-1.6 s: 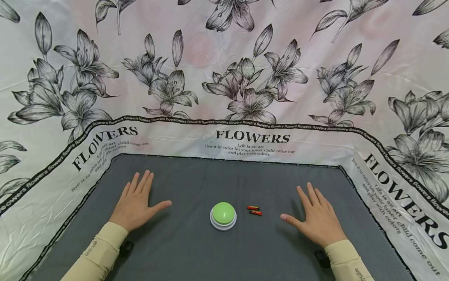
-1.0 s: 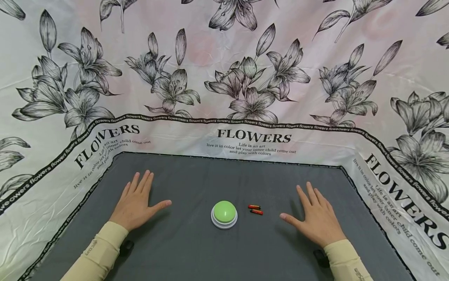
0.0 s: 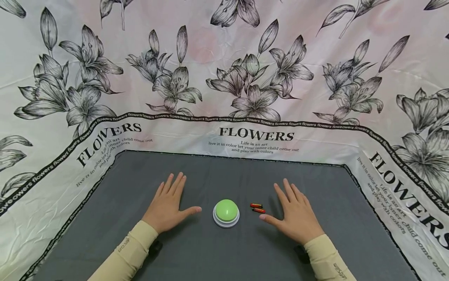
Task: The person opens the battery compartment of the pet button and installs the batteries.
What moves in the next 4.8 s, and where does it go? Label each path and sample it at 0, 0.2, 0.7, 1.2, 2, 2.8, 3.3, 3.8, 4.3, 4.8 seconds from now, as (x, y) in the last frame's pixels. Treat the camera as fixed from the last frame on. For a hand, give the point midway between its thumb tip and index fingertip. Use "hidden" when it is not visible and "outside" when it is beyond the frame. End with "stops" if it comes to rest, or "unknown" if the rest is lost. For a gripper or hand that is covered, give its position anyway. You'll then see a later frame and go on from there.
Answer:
green and white pet button: (226, 212) (226, 212) (226, 212) (226, 212) (226, 213) (227, 208) (227, 203) (225, 209) stops
right hand: (272, 198) (263, 198) (245, 202) (235, 209) (230, 211) (229, 206) (234, 198) (233, 199) (230, 205) (228, 210)

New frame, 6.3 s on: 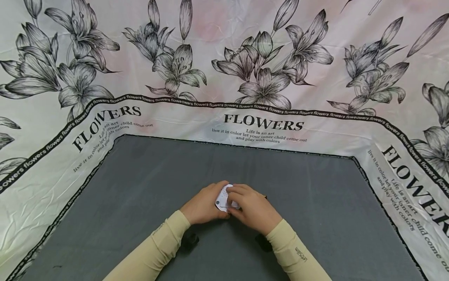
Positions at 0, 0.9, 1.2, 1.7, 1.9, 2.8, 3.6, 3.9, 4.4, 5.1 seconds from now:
white battery cover: (227, 203) (226, 202) (227, 203) (237, 200) (259, 202) (291, 210) hidden hidden (291, 211) (291, 211)
red and black battery: hidden hidden hidden hidden hidden (260, 197) (260, 197) (257, 197) (243, 197) (228, 201)
right hand: (233, 207) (234, 208) (235, 208) (246, 204) (262, 204) (285, 207) (263, 197) (262, 198) (248, 199) (235, 202)

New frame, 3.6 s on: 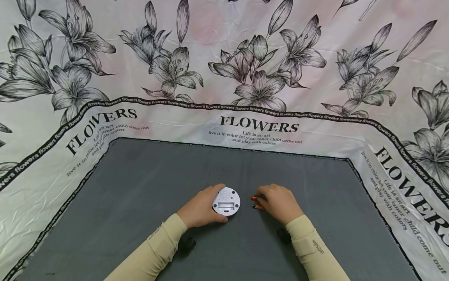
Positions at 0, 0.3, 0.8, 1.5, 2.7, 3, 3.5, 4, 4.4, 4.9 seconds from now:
red and black battery: (255, 198) (254, 199) (239, 199) (225, 204) stops
right hand: (260, 199) (258, 199) (245, 200) (232, 204) (233, 201) (233, 203) (249, 198) (259, 204) (259, 209) (252, 205)

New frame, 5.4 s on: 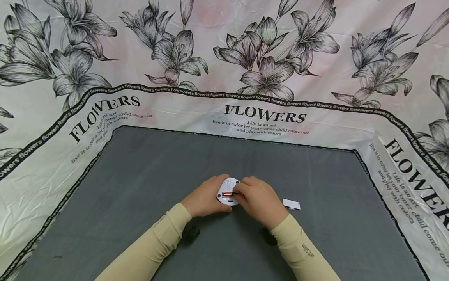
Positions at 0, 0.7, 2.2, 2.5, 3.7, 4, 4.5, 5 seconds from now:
right hand: (239, 195) (228, 197) (228, 196) (231, 193) (286, 202) (298, 208) (296, 208) (293, 205)

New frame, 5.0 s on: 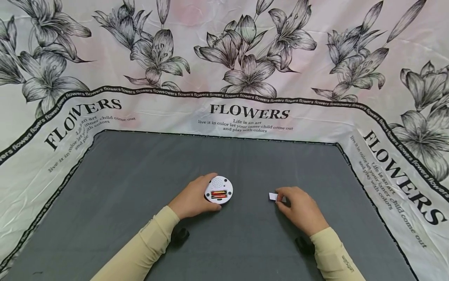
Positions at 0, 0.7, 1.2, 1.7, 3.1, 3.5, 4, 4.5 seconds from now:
green and white pet button: (219, 190) (218, 190) (216, 189) (217, 190) (217, 190) (218, 190) (220, 189) (223, 180)
white battery cover: (275, 197) (236, 189) (216, 193) (215, 194) (217, 194) (218, 194) (221, 194) (224, 184)
left hand: (223, 190) (222, 189) (222, 189) (221, 189) (222, 189) (220, 189) (221, 184) (223, 171)
right hand: (279, 201) (243, 195) (223, 198) (223, 198) (224, 194) (230, 182) (230, 180) (235, 175)

